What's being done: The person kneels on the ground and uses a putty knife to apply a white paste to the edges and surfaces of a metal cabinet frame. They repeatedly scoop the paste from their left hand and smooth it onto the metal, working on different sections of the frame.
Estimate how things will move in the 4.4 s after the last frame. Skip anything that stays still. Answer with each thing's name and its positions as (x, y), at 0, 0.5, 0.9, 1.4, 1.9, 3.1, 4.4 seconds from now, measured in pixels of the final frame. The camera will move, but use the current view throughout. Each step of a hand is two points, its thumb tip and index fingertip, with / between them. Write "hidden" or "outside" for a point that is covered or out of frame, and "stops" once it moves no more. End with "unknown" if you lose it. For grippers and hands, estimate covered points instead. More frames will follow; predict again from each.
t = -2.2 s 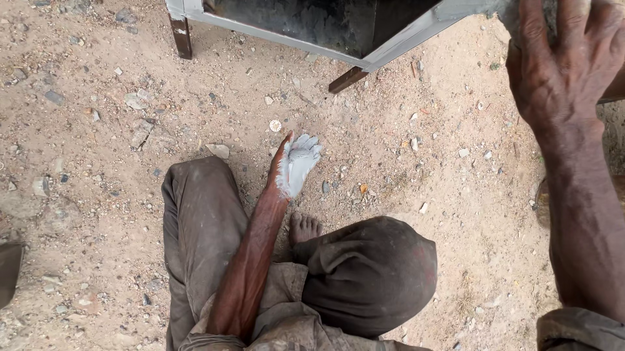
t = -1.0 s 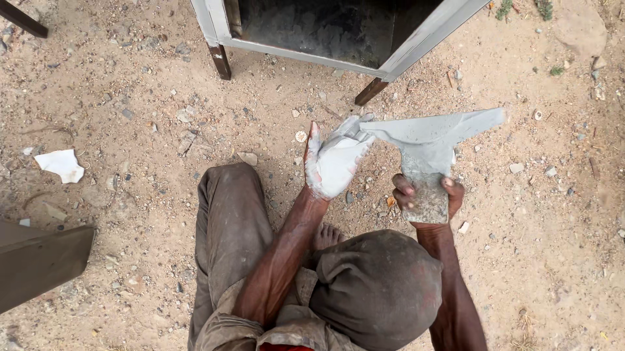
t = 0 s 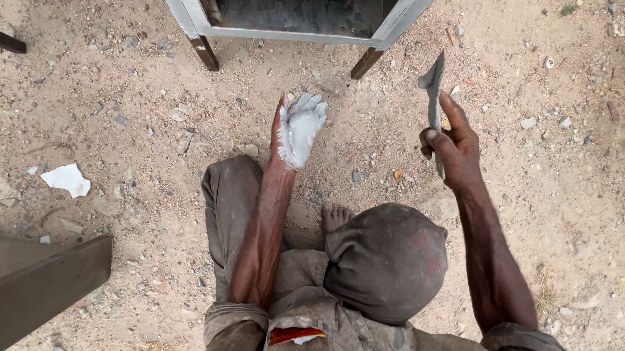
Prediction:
T-shaped putty knife: (435, 107) outside outside outside (413, 136) (444, 57) hidden
left hand: (280, 97)/(308, 94) (296, 129)/(310, 123) (299, 132)/(319, 127) (304, 129)/(322, 125) (304, 110)/(345, 93) (289, 128)/(308, 123) (289, 135)/(304, 134)
right hand: (431, 136)/(442, 97) (520, 4)/outside (516, 7)/outside (540, 10)/outside (424, 161)/(406, 125) (465, 74)/(461, 40) (494, 40)/(482, 19)

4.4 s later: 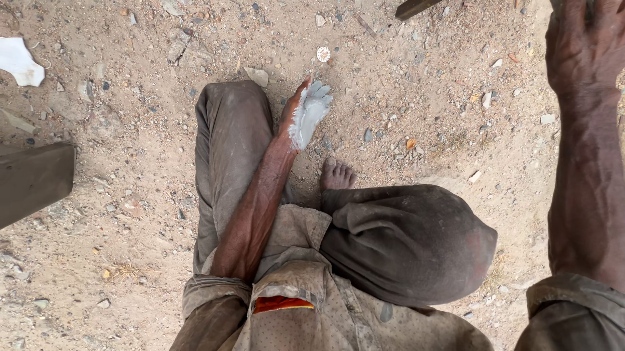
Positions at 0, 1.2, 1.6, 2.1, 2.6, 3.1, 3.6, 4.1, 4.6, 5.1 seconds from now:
T-shaped putty knife: hidden hidden hidden (477, 98) (366, 101) (428, 114) outside outside outside outside
left hand: (305, 76)/(319, 78) (301, 79)/(322, 82) (298, 82)/(318, 83) (329, 56)/(364, 53) (293, 26)/outside (300, 23)/(371, 14) (276, 52)/(324, 54) (255, 67)/(296, 64) (258, 78)/(295, 75) (235, 91)/(272, 88)
right hand: (572, 22)/outside (515, 9)/outside (527, 13)/outside (497, 129)/(465, 105) (360, 139)/(368, 94) (432, 137)/(413, 103) (568, 18)/outside outside outside (449, 19)/outside

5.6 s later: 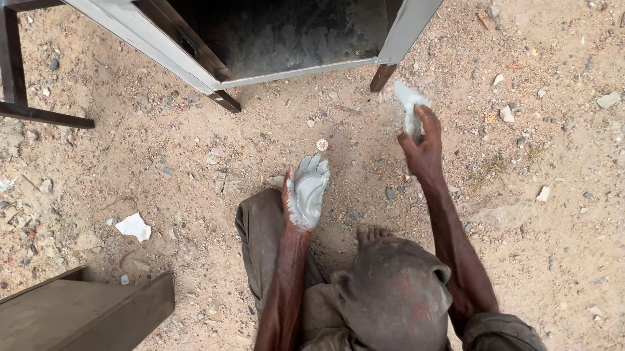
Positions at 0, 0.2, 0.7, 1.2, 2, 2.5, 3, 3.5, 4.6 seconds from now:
T-shaped putty knife: (411, 107) (414, 156) (362, 179) (427, 169) (350, 110) (406, 169) (387, 106) (443, 69) (383, 23)
left hand: (286, 166)/(309, 152) (302, 156)/(340, 144) (264, 164)/(300, 131) (281, 169)/(325, 143) (276, 186)/(309, 168) (312, 157)/(355, 138) (279, 178)/(315, 153) (292, 174)/(328, 150) (277, 165)/(320, 140)
right hand: (400, 132)/(416, 102) (424, 171)/(410, 141) (374, 208)/(361, 173) (433, 188)/(414, 169) (366, 134)/(358, 105) (427, 187)/(394, 168) (423, 129)/(395, 107) (475, 112)/(447, 73) (380, 83)/(395, 26)

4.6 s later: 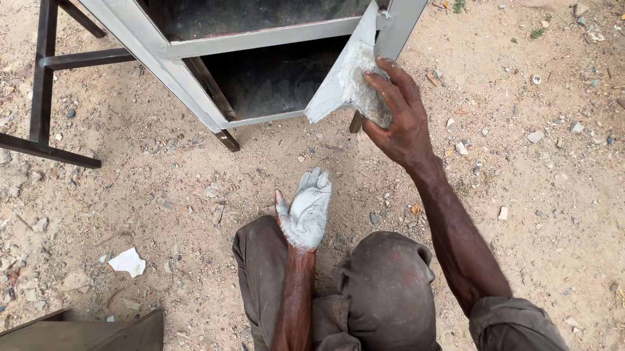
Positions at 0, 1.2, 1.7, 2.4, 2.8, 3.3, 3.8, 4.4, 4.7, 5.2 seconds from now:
T-shaped putty knife: (356, 76) (424, 31) (398, 159) (358, 165) (347, 172) (373, 174) (310, 154) outside hidden hidden
metal drawer with white front: (88, 334) (88, 334) (88, 334) (88, 334) (88, 334) (88, 334) (88, 334) (88, 334) (88, 334) outside
left hand: (275, 192)/(311, 171) (280, 183)/(316, 161) (301, 157)/(338, 136) (289, 147)/(334, 134) (332, 126)/(343, 111) (283, 99)/(336, 86) (230, 192)/(263, 152) outside unknown
right hand: (358, 118)/(365, 77) (480, 58)/(432, 37) (418, 171)/(386, 159) (372, 179)/(352, 162) (378, 168)/(340, 181) (402, 163)/(358, 175) (360, 226)/(326, 130) outside/(58, 216) outside outside

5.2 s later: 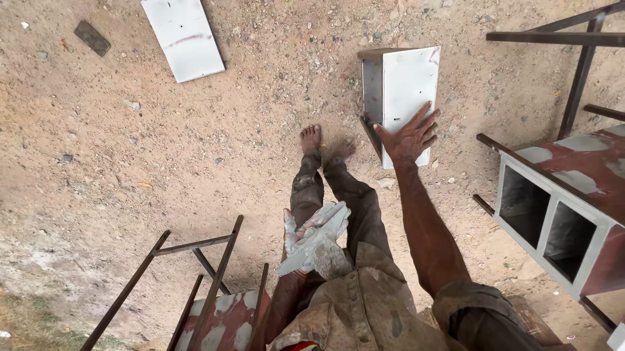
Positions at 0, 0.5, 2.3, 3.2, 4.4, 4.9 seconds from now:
T-shaped putty knife: (320, 247) (318, 211) (319, 115) (404, 133) (460, 235) (456, 177)
metal drawer with white front: (402, 105) (417, 90) outside outside stops
left hand: (308, 260)/(316, 246) (304, 212)/(317, 206) (282, 79)/(311, 105) outside/(522, 65) (549, 207)/(522, 247) (484, 142)/(460, 166)
right hand: (373, 124)/(434, 98) (402, 108)/(460, 68) outside (363, 148)/(414, 134) (443, 261)/(469, 229) (437, 171)/(462, 182)

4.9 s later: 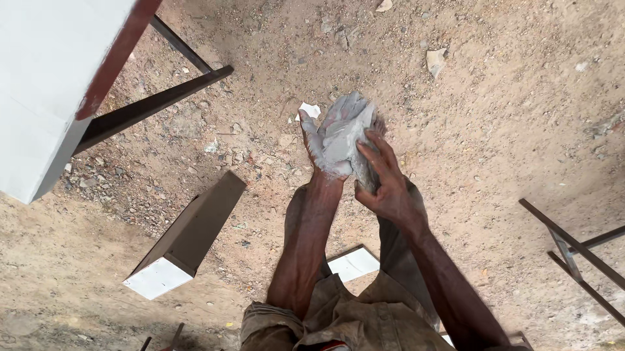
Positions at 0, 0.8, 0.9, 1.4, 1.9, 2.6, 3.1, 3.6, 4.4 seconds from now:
T-shaped putty knife: (357, 148) (354, 80) (368, 81) outside outside outside outside outside outside
left hand: (303, 110)/(347, 92) outside outside (284, 20)/(310, 17) (267, 49)/(293, 41) (273, 59)/(298, 51) (273, 64)/(295, 56) (261, 46)/(283, 33) (253, 13)/(279, 0)
right hand: (357, 185)/(360, 145) (360, 99)/(349, 71) (372, 90)/(363, 63) (388, 3)/outside outside outside outside outside (346, 3)/outside

